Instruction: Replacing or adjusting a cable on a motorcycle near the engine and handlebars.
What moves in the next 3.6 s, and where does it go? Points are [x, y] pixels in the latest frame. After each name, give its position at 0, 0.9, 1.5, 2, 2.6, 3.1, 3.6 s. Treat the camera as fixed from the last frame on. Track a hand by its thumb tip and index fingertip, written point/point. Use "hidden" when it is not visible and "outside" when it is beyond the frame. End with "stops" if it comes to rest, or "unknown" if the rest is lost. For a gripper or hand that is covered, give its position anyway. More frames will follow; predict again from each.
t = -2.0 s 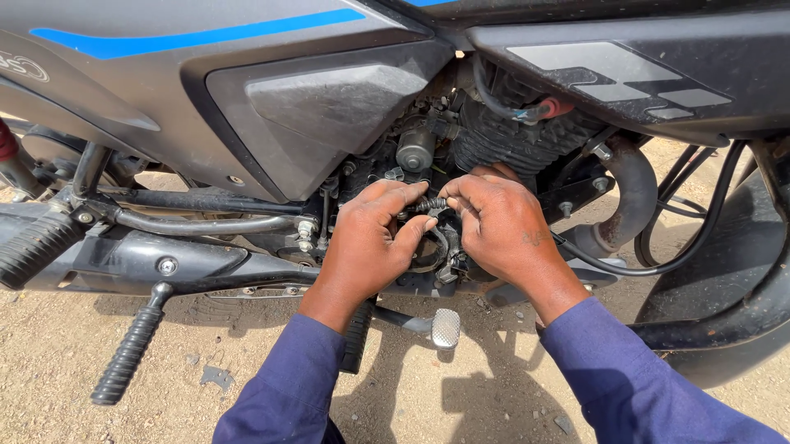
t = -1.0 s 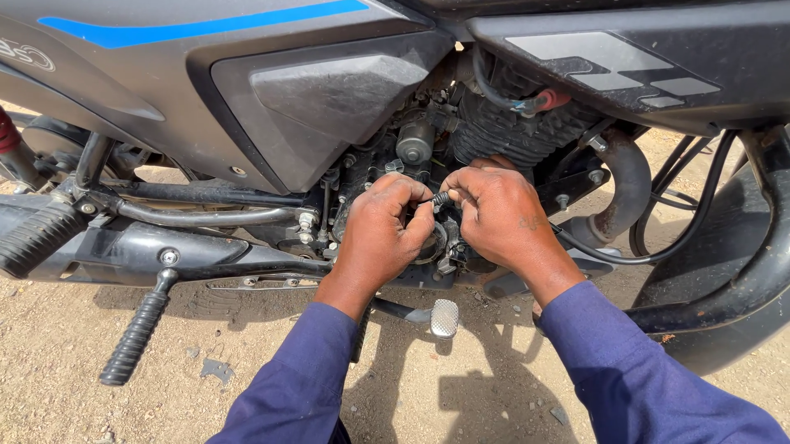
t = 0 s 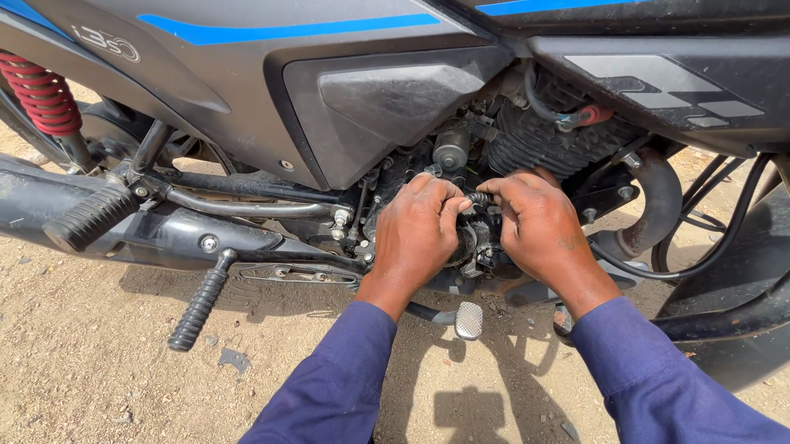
black clutch cable with metal adjuster: [615, 261] [623, 270] [627, 257] [629, 255] [639, 256] [633, 256] [628, 268]
small silver clutch arm: hidden hidden [457, 204] [464, 205] [475, 206] [468, 205] [467, 215]
left hand: [463, 200]/[454, 200] [452, 182]/[444, 188] [455, 190]/[448, 184] [476, 179]/[466, 171] [490, 179]/[478, 172] [480, 182]/[483, 170] [477, 191]/[483, 181]
right hand: [503, 205]/[484, 189] [492, 208]/[485, 193] [512, 199]/[507, 188] [510, 201]/[506, 190] [508, 195]/[506, 184] [501, 192]/[500, 185] [456, 390]/[461, 385]

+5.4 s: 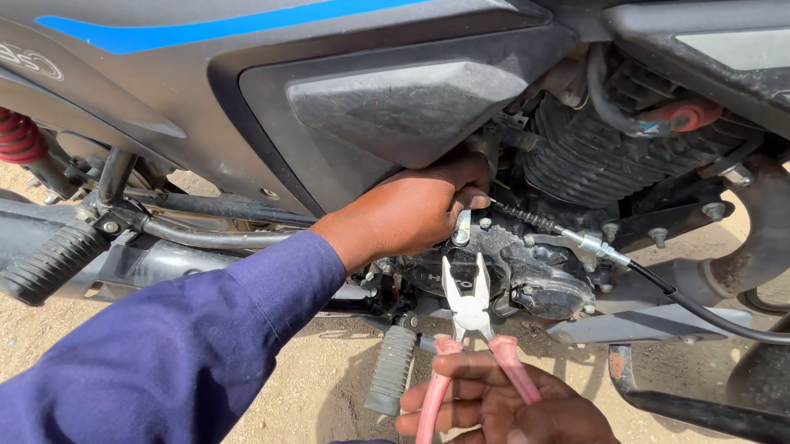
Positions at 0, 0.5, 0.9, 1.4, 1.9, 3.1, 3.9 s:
pink-handled pliers: [473, 335] [450, 278] [443, 282] [447, 284] [449, 285] [442, 282] [451, 286]
left hand: [468, 203]/[475, 195] [466, 196]/[468, 188] [473, 196]/[473, 187] [484, 194]/[482, 182] [477, 195]/[479, 184] [488, 203]/[487, 193] [486, 196]/[485, 188]
right hand: [499, 404]/[434, 357] [477, 345]/[413, 288] [446, 349]/[414, 311] [450, 349]/[403, 298] [462, 383]/[404, 278] [440, 362]/[395, 273] [456, 389]/[400, 278]

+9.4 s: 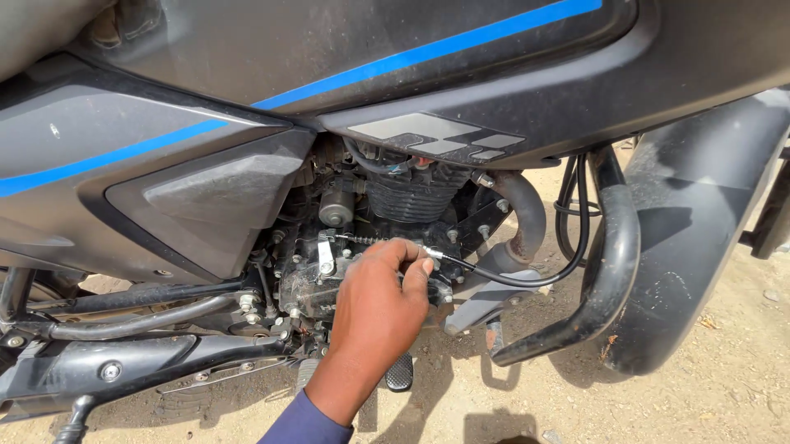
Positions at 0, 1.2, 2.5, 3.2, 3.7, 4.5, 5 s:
black clutch cable with metal adjuster: [473, 268] [447, 289] stops
left hand: [426, 264]/[420, 263] [419, 266]/[434, 273] [398, 289]/[391, 261] [391, 286]/[387, 268] [391, 279]/[381, 260] [392, 292]/[385, 269] [395, 288]/[385, 271]

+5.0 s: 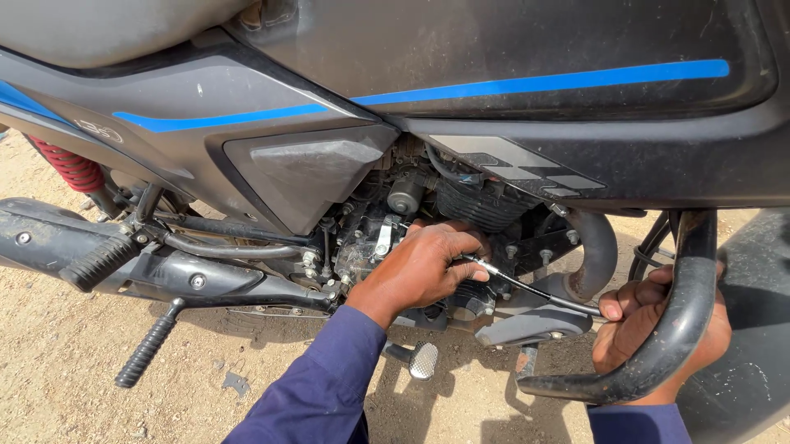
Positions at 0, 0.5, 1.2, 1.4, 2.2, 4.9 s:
black clutch cable with metal adjuster: [551, 297] [540, 302] [539, 307] [533, 299] [518, 279] hidden
left hand: [486, 279]/[478, 258] [484, 275]/[481, 264] [480, 278]/[478, 262] [478, 272]/[477, 266] [465, 260]/[467, 255] outside
right hand: [716, 267]/[661, 282] [674, 269]/[652, 263] [749, 277]/[724, 283] [788, 279]/[758, 283] [603, 252]/[620, 251] unknown

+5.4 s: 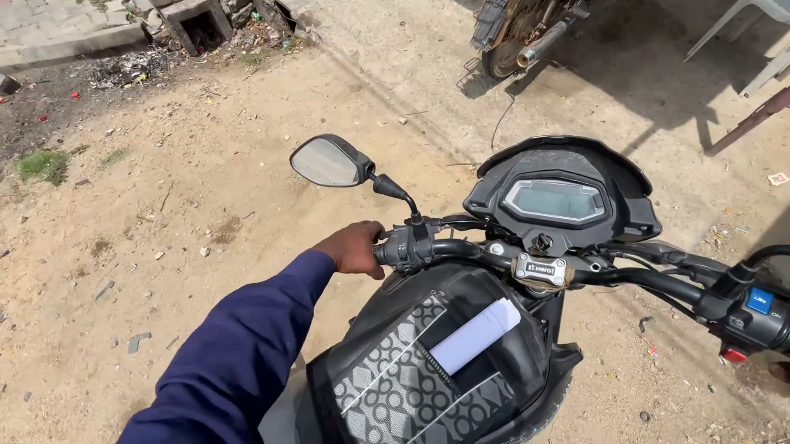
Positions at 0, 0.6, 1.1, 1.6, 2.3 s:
motorcycle handlebar with mirrors: [541, 269] [538, 266] [534, 269] [533, 267] [533, 254]
left hand: [379, 277]/[380, 238] [382, 266]/[373, 238] [376, 274]/[370, 235] [374, 275]/[372, 236] [365, 261]/[362, 218]

